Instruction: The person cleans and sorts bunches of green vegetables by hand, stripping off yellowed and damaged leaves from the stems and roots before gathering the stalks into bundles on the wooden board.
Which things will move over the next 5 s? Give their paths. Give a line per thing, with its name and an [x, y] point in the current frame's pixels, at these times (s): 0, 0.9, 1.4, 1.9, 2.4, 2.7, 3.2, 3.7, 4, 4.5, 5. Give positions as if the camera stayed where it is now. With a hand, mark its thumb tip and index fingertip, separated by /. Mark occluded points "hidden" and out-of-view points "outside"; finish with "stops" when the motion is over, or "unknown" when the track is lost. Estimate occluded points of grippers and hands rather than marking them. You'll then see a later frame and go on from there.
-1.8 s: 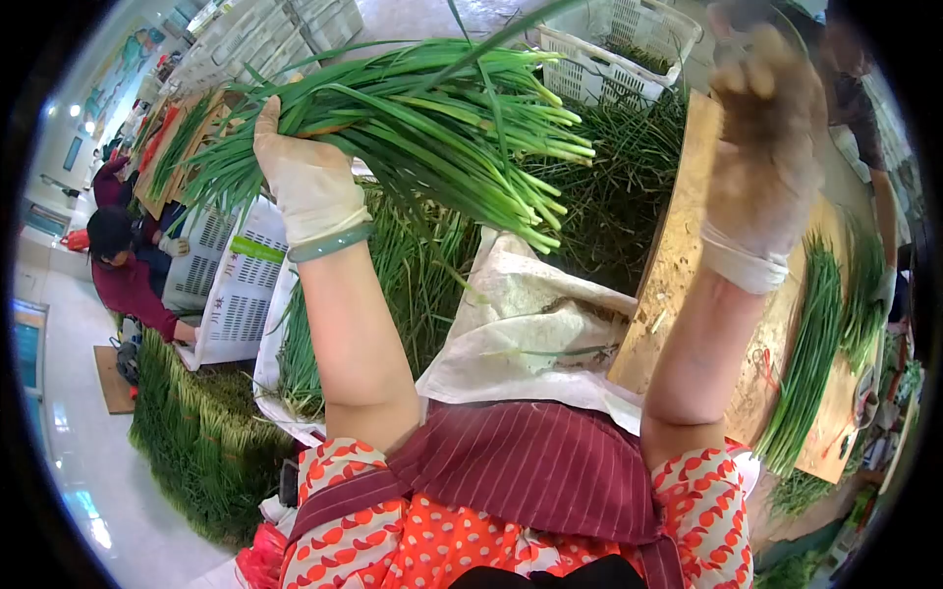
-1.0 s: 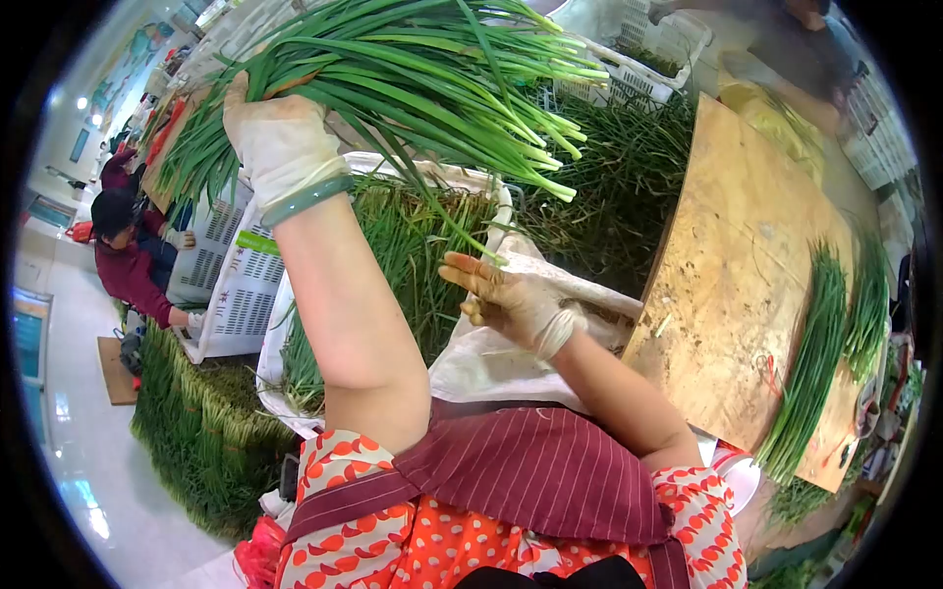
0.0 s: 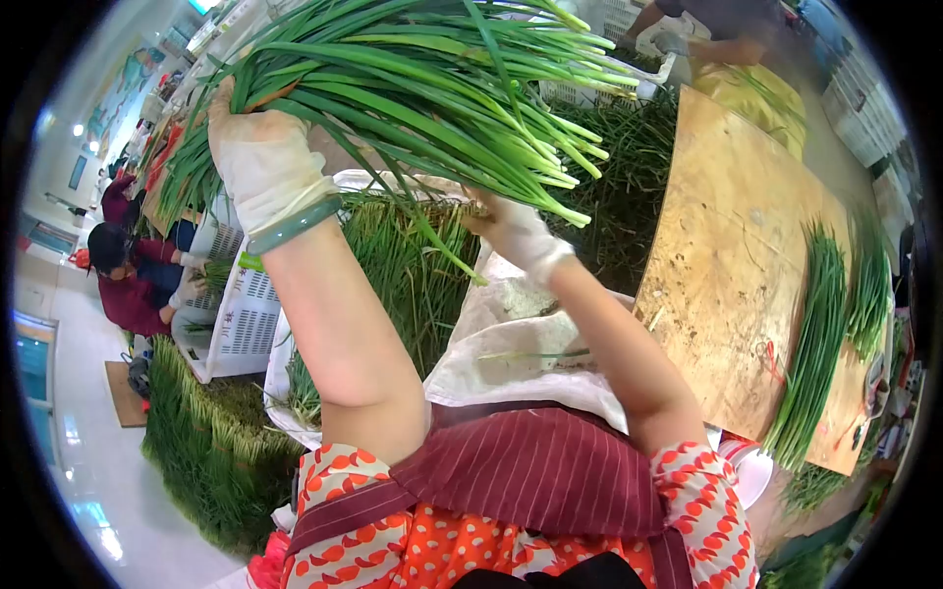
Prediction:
bunch of green garlic chives: [395, 85] [418, 77] [431, 66] [464, 80] [406, 97] [400, 119] [413, 38] [701, 47] [794, 157] [673, 226] [691, 217]
left hand: [217, 92]/[253, 60] [258, 81]/[270, 51] [285, 82]/[296, 50] [293, 60]/[291, 40] [237, 109]/[229, 84] [222, 137]/[233, 112] [256, 51]/[246, 18] outside [674, 41]/[685, 36] [619, 150]/[627, 149] [652, 116]/[656, 116]
right hand: [466, 217]/[461, 179] [464, 174]/[477, 151] [523, 201]/[539, 160] [488, 181]/[475, 168] [608, 209]/[592, 207] [696, 167]/[681, 165] [706, 209]/[735, 198] [750, 243]/[761, 223] [853, 342]/[861, 322] [779, 214]/[776, 195] [742, 231]/[733, 217]

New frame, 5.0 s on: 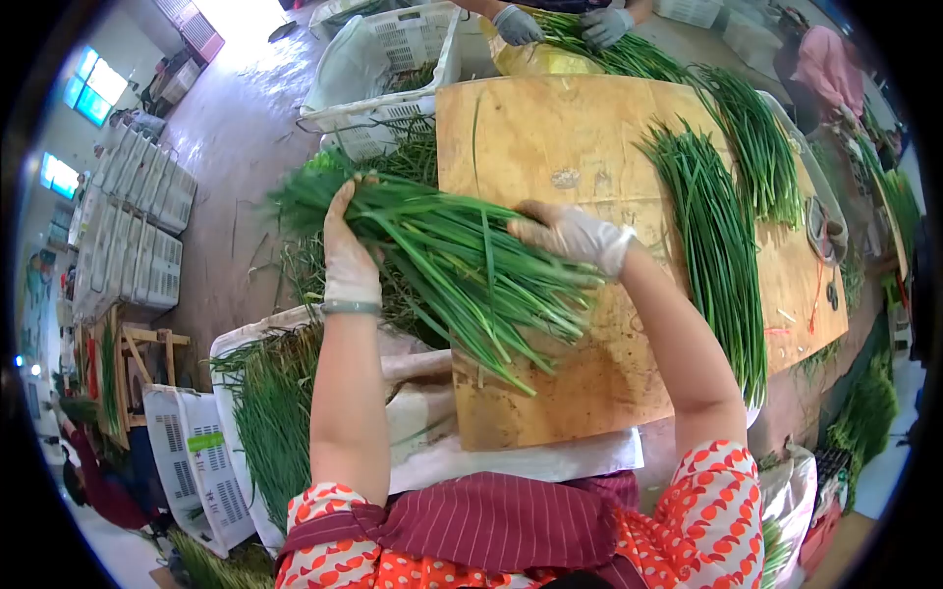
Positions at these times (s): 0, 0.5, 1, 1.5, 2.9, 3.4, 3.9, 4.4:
bunch of green garlic chives: [449, 258] [536, 224] [503, 252] [492, 284] [492, 294] [487, 303] [457, 284] [476, 277]
loose green chive stalks: hidden hidden hidden [601, 208] [584, 226] stops
left hand: [354, 185]/[363, 179] [475, 126]/[473, 127] [495, 301]/[439, 270] [438, 305]/[445, 288] [461, 337]/[456, 309] [456, 337]/[449, 317] [446, 344]/[448, 331] [470, 350]/[454, 312]
right hand: [514, 236]/[515, 212] [580, 245]/[602, 225] [516, 304]/[547, 255] [578, 284]/[602, 238] [620, 278]/[584, 274] [594, 389]/[612, 376] [483, 274]/[498, 264] [476, 93]/[467, 63]

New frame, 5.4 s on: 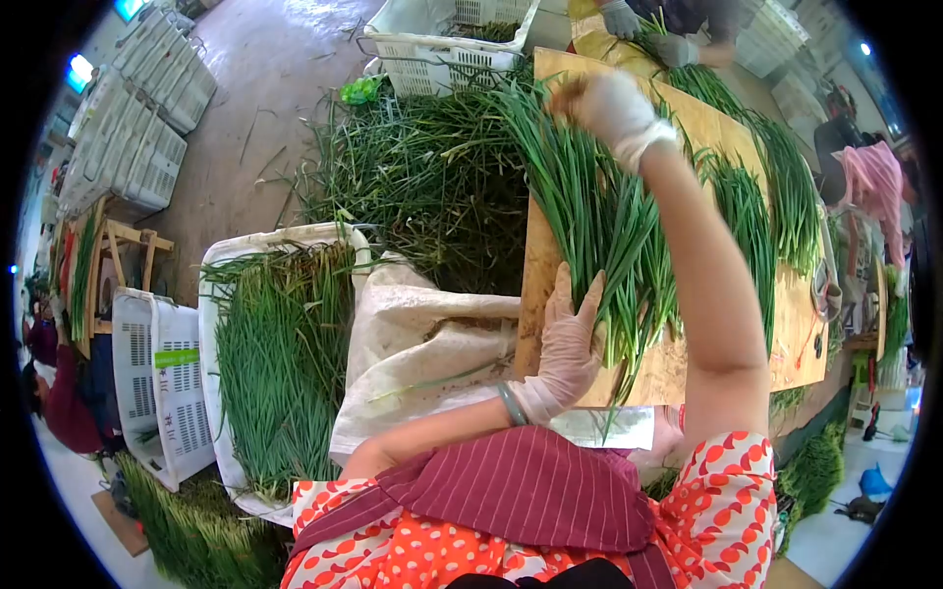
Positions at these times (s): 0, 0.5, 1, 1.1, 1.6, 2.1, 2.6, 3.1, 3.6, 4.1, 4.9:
bunch of green garlic chives: [589, 221] [585, 161] [589, 221] [585, 223] [572, 229] [575, 231] [571, 244] [581, 235] [582, 231] [572, 234] [565, 237]
left hand: [595, 325]/[598, 272] [596, 329]/[592, 276] [569, 310]/[554, 250] [564, 298]/[552, 248] [576, 285]/[567, 266] [559, 293]/[563, 268] [555, 295]/[562, 271] [589, 285]/[568, 259] [575, 290]/[530, 232] [554, 292]/[550, 252] [552, 289]/[546, 253]
right hand: [558, 104]/[556, 94] [500, 130]/[503, 126] [601, 16]/outside [628, 96]/[635, 92] [616, 274]/[621, 253] [629, 202]/[631, 182] [582, 140]/[586, 138] [638, 192]/[635, 188] [719, 194]/[713, 176] [695, 166]/[683, 160] [594, 330]/[592, 323]

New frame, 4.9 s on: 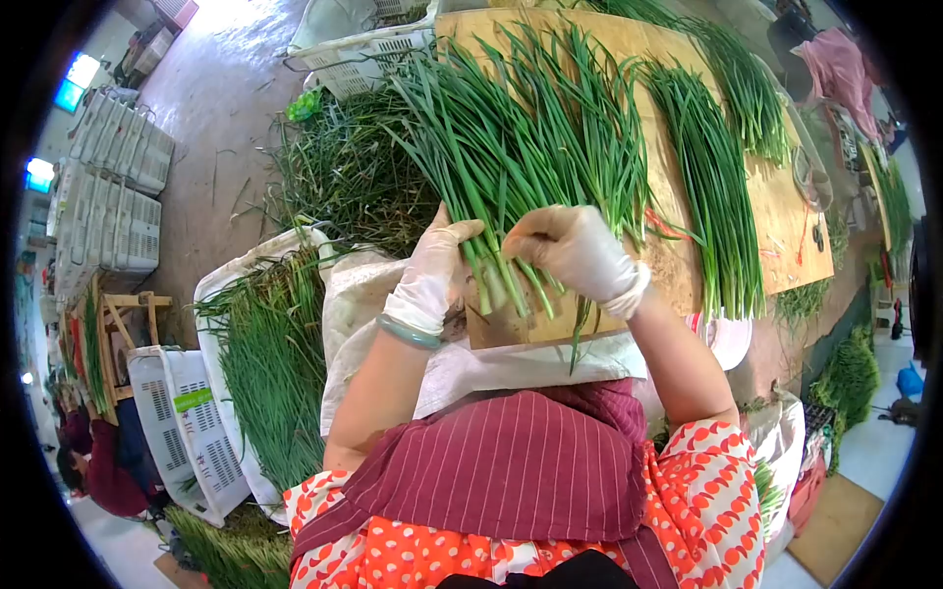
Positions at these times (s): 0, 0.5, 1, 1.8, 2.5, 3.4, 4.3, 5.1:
left hand: [476, 224]/[467, 193] [476, 217]/[474, 194] [473, 218]/[471, 193] [460, 245]/[472, 209] [454, 236]/[464, 216] [454, 223]/[454, 227] [473, 237]/[477, 224] [489, 241]/[482, 230]
right hand: [515, 249]/[516, 244] [492, 289]/[495, 246] [508, 260]/[512, 253] [526, 189]/[522, 181] [539, 260]/[533, 264] [518, 255]/[522, 250] [526, 166]/[522, 158] [568, 238]/[571, 234]

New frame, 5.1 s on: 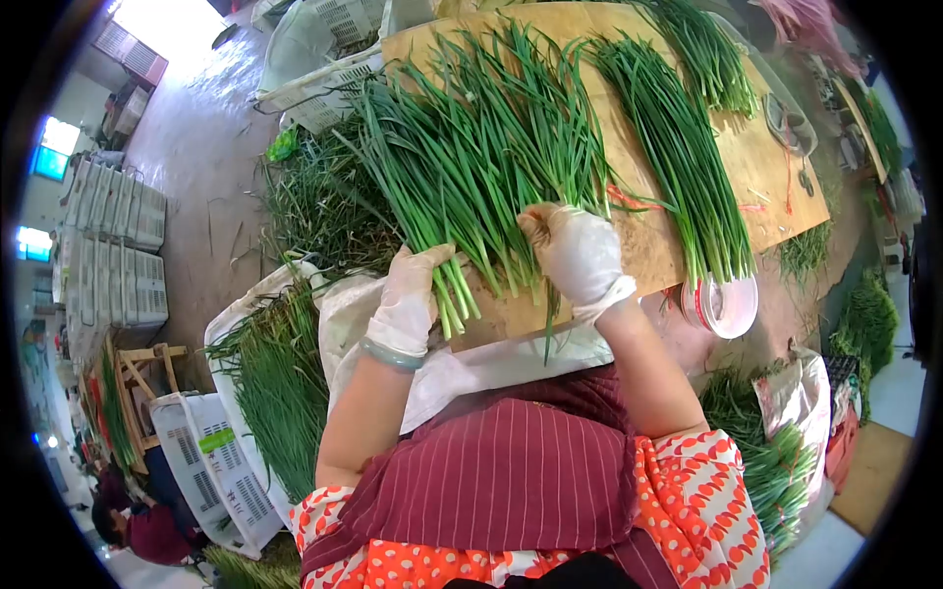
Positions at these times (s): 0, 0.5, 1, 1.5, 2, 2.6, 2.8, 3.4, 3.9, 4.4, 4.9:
bunch of green garlic chives: [430, 184] [417, 190] [414, 198] [406, 194] [402, 190] [329, 162] [384, 195] [418, 184] stops
loose green chive stalks: [553, 125] [553, 125] [553, 125] [553, 125] [553, 125] [522, 124] [526, 127] [533, 132] [541, 129] stops
left hand: [449, 247]/[442, 237] [445, 251]/[439, 243] [428, 253]/[433, 250] [434, 245]/[437, 237] [442, 251]/[446, 239] [392, 235]/[403, 222] [421, 249]/[427, 234] [456, 253]/[458, 235] [462, 249]/[463, 237] [454, 258]/[465, 251] [461, 267]/[464, 254]
right hand: [518, 229]/[524, 226] [500, 235]/[504, 216] [516, 218]/[521, 200] [457, 265]/[469, 232] [464, 251]/[465, 238] [554, 216]/[566, 187] [549, 218]/[563, 197] [556, 217]/[564, 209] [510, 257]/[516, 247] [475, 232]/[470, 235] [505, 271]/[511, 257]

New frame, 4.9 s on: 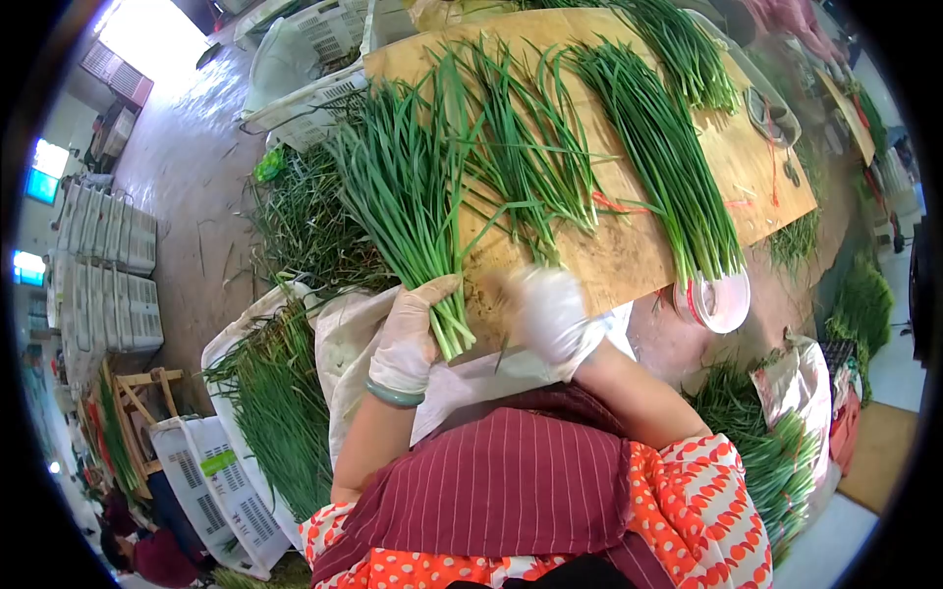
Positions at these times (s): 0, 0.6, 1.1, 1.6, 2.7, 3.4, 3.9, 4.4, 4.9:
bunch of green garlic chives: [410, 206] [232, 156] [409, 203] [397, 200] [359, 196] [409, 199] [283, 195] [413, 226] [246, 225]
loose green chive stalks: [530, 147] [528, 131] [546, 128] [546, 128] [546, 128] [546, 128] [546, 130] [557, 134] [546, 138]
left hand: [452, 282]/[454, 268] [265, 181]/[296, 145] [459, 260]/[462, 252] [435, 273]/[444, 258] [396, 262]/[411, 239] [445, 274]/[453, 258] [286, 235]/[316, 193] [448, 263]/[452, 264] [238, 231]/[262, 207]
right hand: [496, 284]/[501, 270] [585, 192]/[591, 185] [481, 284]/[469, 257] [535, 193]/[541, 183] [556, 194]/[562, 192] [481, 286]/[482, 279] [597, 207]/[608, 205] [552, 206]/[555, 207] [574, 221]/[582, 212]

